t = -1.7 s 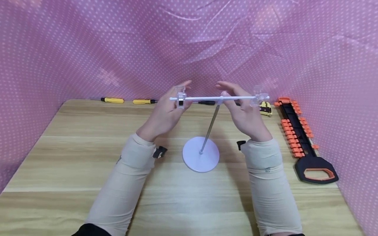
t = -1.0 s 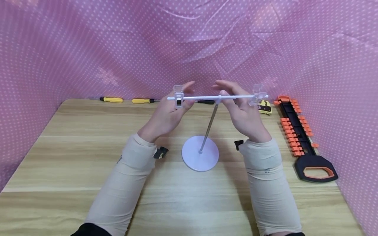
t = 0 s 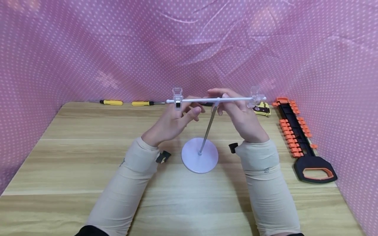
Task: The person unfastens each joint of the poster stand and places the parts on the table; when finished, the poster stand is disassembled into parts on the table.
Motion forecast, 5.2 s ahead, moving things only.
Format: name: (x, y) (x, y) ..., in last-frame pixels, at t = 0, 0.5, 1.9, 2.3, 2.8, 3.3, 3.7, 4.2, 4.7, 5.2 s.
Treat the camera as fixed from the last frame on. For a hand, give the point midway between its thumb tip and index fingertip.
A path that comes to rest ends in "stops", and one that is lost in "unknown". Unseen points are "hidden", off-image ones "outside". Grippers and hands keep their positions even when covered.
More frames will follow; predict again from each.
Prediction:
left hand: (202, 106) (206, 113) (213, 132) (212, 132) stops
right hand: (211, 93) (213, 99) (211, 106) stops

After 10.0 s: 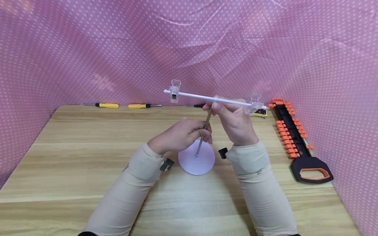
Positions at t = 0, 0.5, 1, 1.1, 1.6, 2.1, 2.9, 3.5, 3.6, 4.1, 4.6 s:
white crossbar with two clear clips: (214, 100) (214, 100) (211, 97) (212, 97) (213, 95) (215, 96) (222, 99) (225, 102) (225, 102) (223, 106) (221, 108)
right hand: (208, 106) (207, 107) (205, 103) (205, 103) (206, 101) (207, 102) (213, 103) (216, 106) (217, 107) (215, 109) (214, 110)

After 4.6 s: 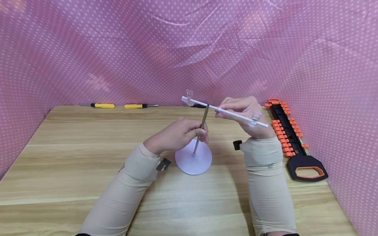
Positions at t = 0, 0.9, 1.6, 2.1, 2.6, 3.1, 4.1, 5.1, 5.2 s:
white crossbar with two clear clips: (219, 109) (218, 115) (217, 116) (216, 118) (215, 124) (214, 127) (215, 127) (216, 134) (216, 134)
right hand: (212, 112) (213, 116) (213, 117) (212, 119) (210, 122) (211, 124) (212, 125) (213, 133) (212, 133)

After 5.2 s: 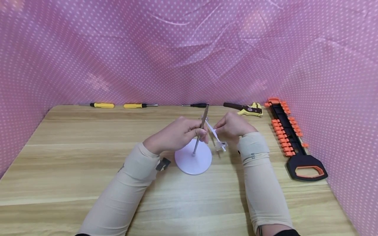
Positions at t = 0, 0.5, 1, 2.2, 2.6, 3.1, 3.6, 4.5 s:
right hand: (211, 132) (212, 133) (214, 134) (214, 131) (206, 111) (213, 92) (207, 100) (202, 112)

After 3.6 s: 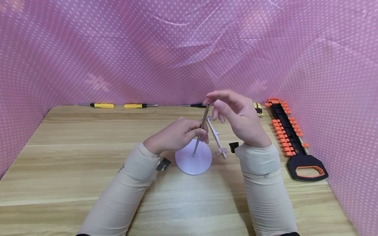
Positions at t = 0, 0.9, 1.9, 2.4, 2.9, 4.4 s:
left hand: (205, 135) (205, 135) (194, 148) (190, 156) stops
right hand: (207, 100) (203, 112) (203, 112) (202, 113) (203, 114) (201, 116)

